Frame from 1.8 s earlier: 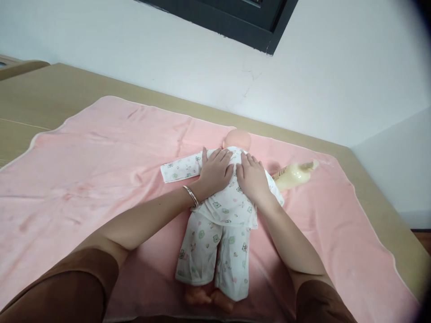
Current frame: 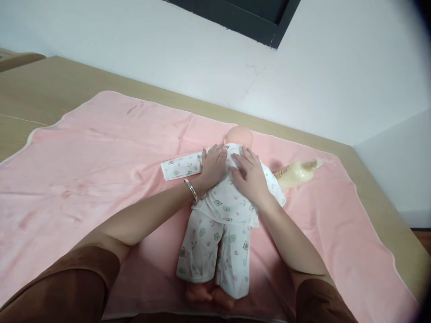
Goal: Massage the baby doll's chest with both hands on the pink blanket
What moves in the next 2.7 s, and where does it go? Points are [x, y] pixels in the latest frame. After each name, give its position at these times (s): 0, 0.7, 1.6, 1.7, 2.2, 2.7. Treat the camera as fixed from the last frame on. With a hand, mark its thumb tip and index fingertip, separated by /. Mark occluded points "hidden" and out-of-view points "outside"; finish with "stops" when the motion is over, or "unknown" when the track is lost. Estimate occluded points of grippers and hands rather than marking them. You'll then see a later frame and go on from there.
left hand: [222, 156]/[229, 149] [221, 152]/[228, 148] [264, 183]/[265, 173] [277, 179]/[281, 175] [291, 157]/[291, 154] [294, 160]/[306, 171]

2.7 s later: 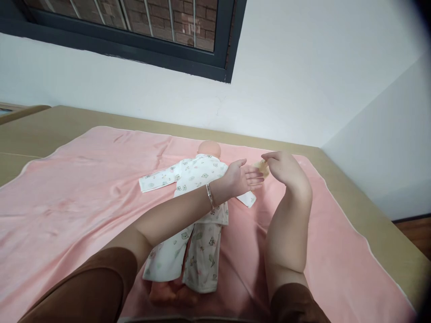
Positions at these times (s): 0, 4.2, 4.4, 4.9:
left hand: [246, 161]/[259, 169] [181, 170]/[208, 172] [189, 165]/[213, 174] [187, 156]/[193, 152]
right hand: [272, 161]/[261, 156] [191, 184]/[191, 146] [202, 170]/[204, 139] [195, 172]/[194, 163]

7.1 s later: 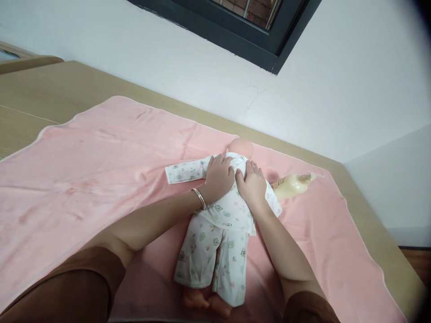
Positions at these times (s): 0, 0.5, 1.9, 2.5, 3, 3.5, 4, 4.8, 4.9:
left hand: [229, 167]/[234, 161] [230, 167]/[234, 158] [232, 168]/[233, 158] [233, 170]/[236, 164] [232, 169]/[234, 159] [232, 169]/[234, 162] [234, 169]/[231, 170] [235, 171]/[235, 169] [235, 171]/[235, 169]

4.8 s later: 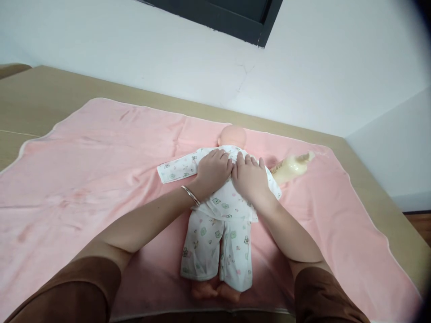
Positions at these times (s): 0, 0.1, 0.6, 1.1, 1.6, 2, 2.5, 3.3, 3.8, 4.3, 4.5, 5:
left hand: [228, 161]/[229, 159] [229, 161]/[229, 159] [229, 160]/[231, 153] [228, 160]/[227, 149] [227, 160]/[226, 148] [227, 160]/[228, 148] [229, 163]/[230, 164] [227, 161]/[228, 151] [226, 162]/[231, 154] [228, 160]/[223, 143] stops
right hand: [235, 165]/[240, 152] [236, 168]/[240, 155] [235, 162]/[238, 151] [234, 159]/[240, 148] [234, 160]/[239, 148] [234, 159]/[239, 148] [235, 169]/[233, 159] [235, 158]/[237, 147] [238, 162]/[234, 160] [233, 159]/[235, 142] [230, 159]/[225, 152] [232, 160]/[231, 146]

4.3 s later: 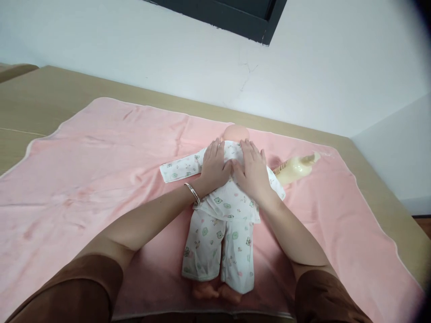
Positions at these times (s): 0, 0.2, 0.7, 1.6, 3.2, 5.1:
left hand: [230, 160]/[226, 143] [228, 156]/[227, 142] [228, 156]/[227, 143] [228, 154]/[228, 147] [267, 154]/[284, 167] [266, 158]/[282, 154]
right hand: [236, 160]/[238, 143] [233, 160]/[228, 153] [235, 161]/[233, 147] [230, 165]/[228, 150] [297, 142]/[312, 121] [230, 220]/[228, 169]

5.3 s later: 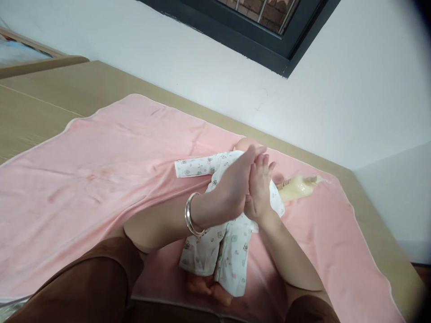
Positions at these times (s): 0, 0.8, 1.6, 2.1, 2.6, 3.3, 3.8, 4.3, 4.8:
left hand: [249, 148]/[266, 149] [237, 149]/[242, 154] [236, 154]/[241, 157] [239, 163]/[243, 157] [239, 166]/[242, 158] [240, 167]/[243, 158] [240, 167]/[244, 159] stops
right hand: [233, 192]/[242, 159] [239, 172]/[247, 160] [232, 181]/[229, 170] [244, 170]/[254, 164] [247, 167]/[252, 160] [245, 169]/[252, 160] [246, 171]/[253, 166] [246, 173]/[254, 165] [246, 169]/[252, 159]

